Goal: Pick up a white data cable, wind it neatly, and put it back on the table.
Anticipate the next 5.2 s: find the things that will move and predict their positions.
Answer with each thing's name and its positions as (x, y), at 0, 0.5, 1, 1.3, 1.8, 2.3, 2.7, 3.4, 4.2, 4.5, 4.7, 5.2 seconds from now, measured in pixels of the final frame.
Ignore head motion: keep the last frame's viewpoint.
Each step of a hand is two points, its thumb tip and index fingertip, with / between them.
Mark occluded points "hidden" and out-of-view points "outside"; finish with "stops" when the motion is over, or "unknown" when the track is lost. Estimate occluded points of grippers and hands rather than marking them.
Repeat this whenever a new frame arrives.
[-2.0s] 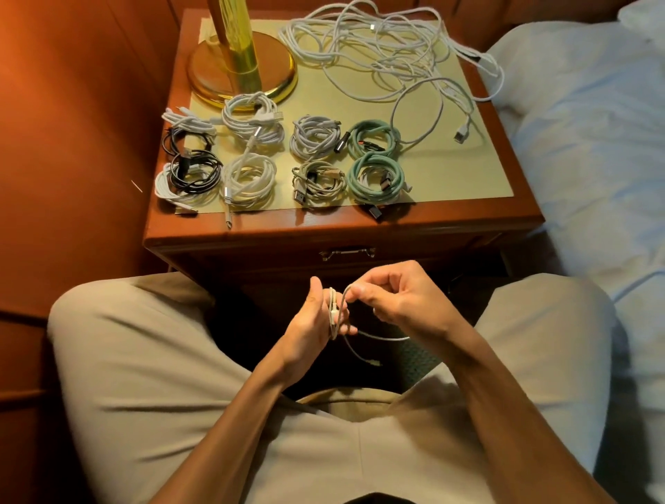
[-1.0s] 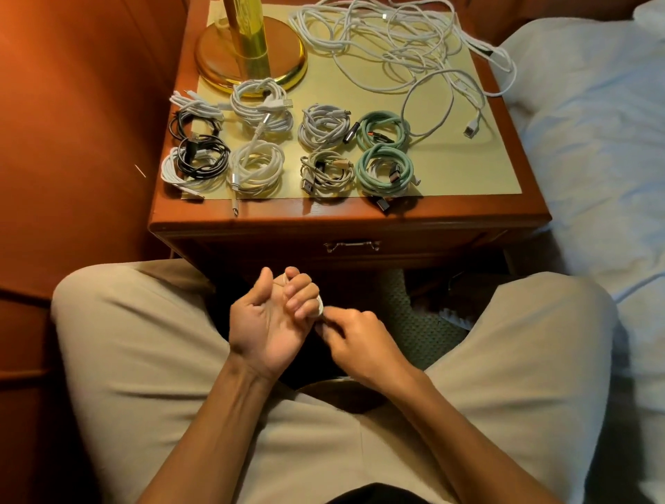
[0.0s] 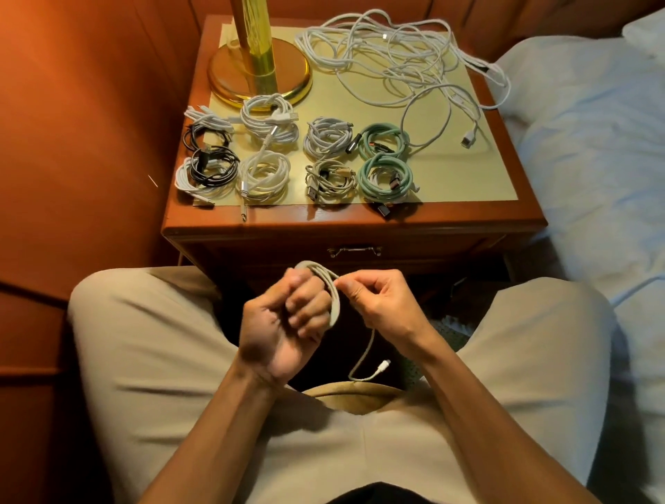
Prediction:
off-white data cable: (328, 292) (322, 297) (331, 299) (332, 305) (338, 306) (354, 284) (344, 294) (329, 275) (343, 293) (351, 295) (354, 300) (353, 305)
left hand: (307, 271)/(304, 285) (327, 299)/(337, 304) (316, 271)/(310, 294) (324, 271)/(331, 293) (330, 280)/(322, 312) (342, 266)/(342, 299) (331, 273)/(326, 300) (313, 256)/(313, 282) (324, 273)/(338, 298) (335, 280)/(337, 304) (342, 281)/(344, 304) (330, 281)/(339, 307)
right hand: (343, 280)/(331, 288) (334, 285)/(332, 295) (331, 281)/(337, 308) (336, 282)/(342, 307) (336, 272)/(350, 304) (361, 280)/(349, 284) (356, 284)/(343, 295) (379, 272)/(369, 282) (364, 298)/(360, 291) (374, 286)/(356, 287) (363, 300)/(358, 288) (359, 305)/(370, 269)

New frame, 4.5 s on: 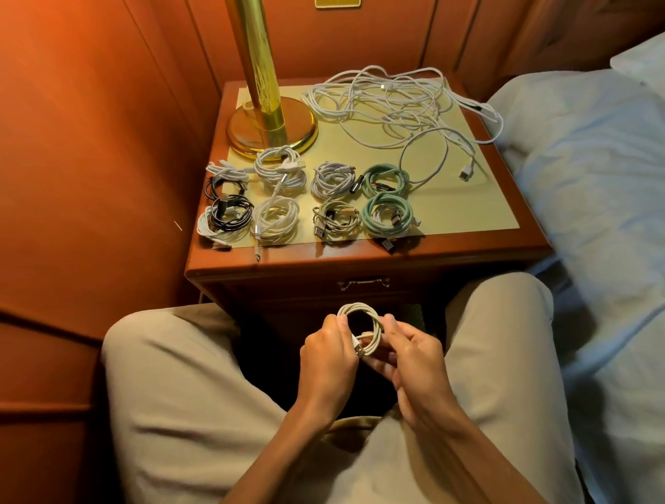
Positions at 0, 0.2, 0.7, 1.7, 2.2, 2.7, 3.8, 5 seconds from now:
off-white data cable: (359, 328) (362, 333) (362, 338) (360, 320) (369, 321) (352, 331) (352, 357) (397, 194)
left hand: (344, 313)/(347, 338) (350, 315)/(353, 337) (339, 315)/(349, 340) (354, 347)/(366, 347) (375, 362)/(380, 368) (351, 358)/(361, 339) (350, 333)/(358, 355) (362, 170)/(367, 177)
right hand: (381, 319)/(364, 320) (371, 332)/(367, 320) (368, 338)/(377, 301) (380, 317)/(370, 315) (385, 317)/(385, 309) (368, 328)/(360, 342) (347, 345)/(344, 340) (408, 179)/(411, 151)

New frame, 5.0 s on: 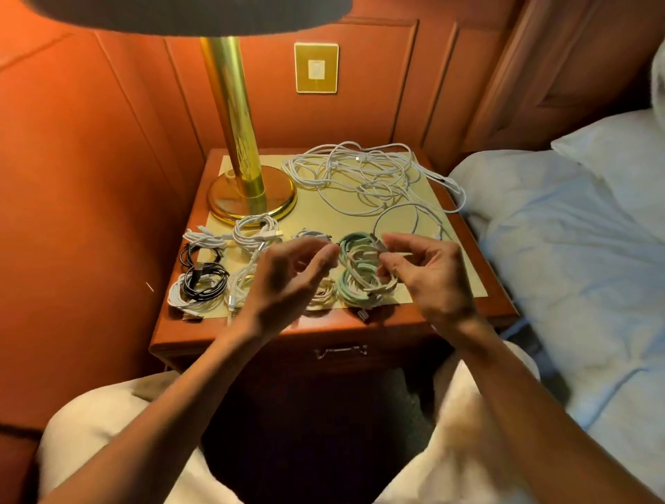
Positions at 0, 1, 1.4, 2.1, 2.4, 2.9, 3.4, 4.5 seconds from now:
off-white data cable: (370, 268) (359, 239) (359, 242) stops
white data cable: (405, 213) (405, 213) (405, 213) (404, 228) (431, 244) (393, 227) (415, 206) (422, 173)
left hand: (336, 248)/(340, 253) (345, 224)/(341, 232) (350, 221)/(343, 228) (382, 198)/(384, 187) (400, 211)/(409, 212) (378, 160)/(394, 167) (421, 223)/(449, 223) (464, 154)/(457, 132)
right hand: (380, 255)/(382, 228) (365, 223)/(357, 215) (366, 220)/(365, 212) (424, 223)/(426, 224) (471, 216)/(469, 220) (427, 275)/(433, 279) (413, 175)/(399, 193) (462, 130)/(451, 142)

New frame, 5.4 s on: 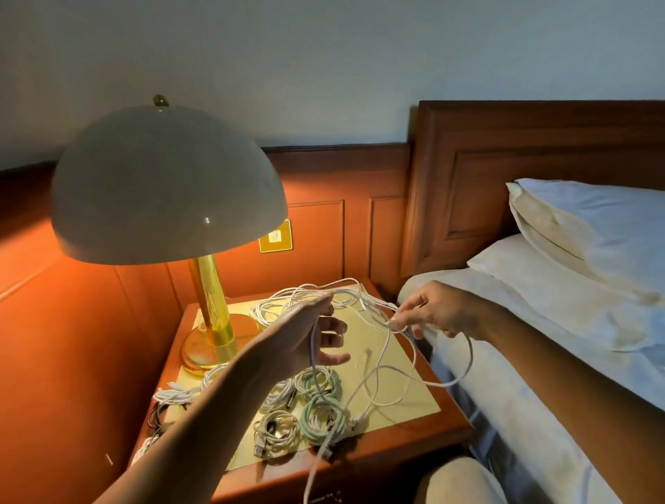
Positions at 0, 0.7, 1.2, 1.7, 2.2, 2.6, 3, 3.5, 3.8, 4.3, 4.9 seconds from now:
white data cable: (384, 358) (376, 343) (419, 326) (429, 288) (473, 342) (496, 345) (515, 357) (488, 337) (440, 345) (394, 302) (317, 407)
long tangled white cable: (327, 301) (327, 301) (327, 301) (341, 311) (334, 295) (338, 292) (327, 308) (318, 308) stops
left hand: (335, 298)/(333, 317) (299, 330)/(305, 333) (346, 386)/(359, 391) (354, 299)/(355, 320) (315, 255)/(324, 268) (344, 256)/(349, 253) (312, 307)/(306, 317) (432, 350)/(447, 380) (386, 353)/(398, 365) (347, 347)/(364, 361) (327, 386)/(335, 356)
right hand: (390, 319)/(395, 328) (413, 354)/(395, 332) (436, 313)/(418, 306) (446, 272)/(461, 276) (472, 336)/(479, 357) (513, 365)/(497, 367) (552, 405)/(532, 396) (497, 372)/(498, 367) (468, 373)/(459, 356) (418, 293)/(408, 305) (315, 443)/(319, 465)

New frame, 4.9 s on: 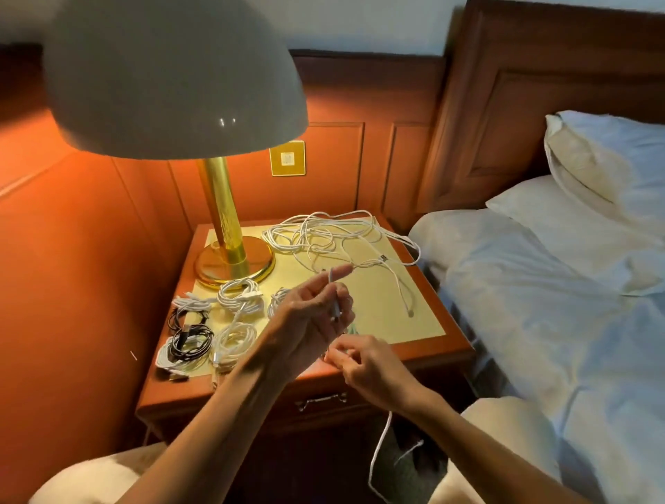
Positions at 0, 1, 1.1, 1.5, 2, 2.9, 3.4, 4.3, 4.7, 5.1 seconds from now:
white data cable: (335, 317) (306, 472) (308, 472) (305, 474) (265, 440) (302, 429) (282, 419) (322, 458) (266, 397) (308, 468)
left hand: (349, 295)/(355, 272) (304, 479)/(320, 470) (305, 476)/(326, 477) (311, 460)/(317, 475) (234, 396)/(271, 405) (298, 430)/(304, 459) (263, 409)/(280, 420) (318, 434)/(330, 471) (234, 360)/(262, 380) (300, 431)/(313, 473)
right hand: (329, 351)/(332, 369) (324, 444)/(315, 432) (324, 436)/(318, 424) (319, 434)/(312, 429) (285, 490)/(272, 490) (313, 403)/(306, 428) (310, 433)/(298, 454) (320, 429)/(318, 445) (307, 476)/(301, 488) (327, 445)/(319, 453)

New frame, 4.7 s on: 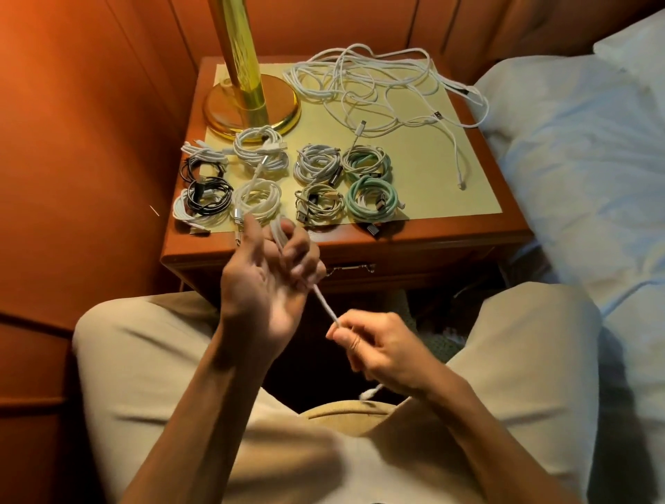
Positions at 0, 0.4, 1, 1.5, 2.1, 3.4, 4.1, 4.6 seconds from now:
white data cable: (296, 255) (339, 324) (346, 320) (336, 335) (332, 336) (332, 332) stops
left hand: (259, 209)/(293, 233) (333, 291)/(343, 328) (345, 308)/(328, 340) (329, 296)/(334, 328) (317, 309)/(329, 332) (319, 310)/(317, 331) (314, 304)/(324, 331) (317, 307)/(317, 326)
right hand: (337, 330)/(331, 340) (360, 306)/(351, 313) (359, 307)/(338, 302) (343, 308)/(342, 332) (343, 322)/(334, 320) (344, 325)/(342, 340) (355, 325)/(345, 318) (346, 328)/(333, 325)

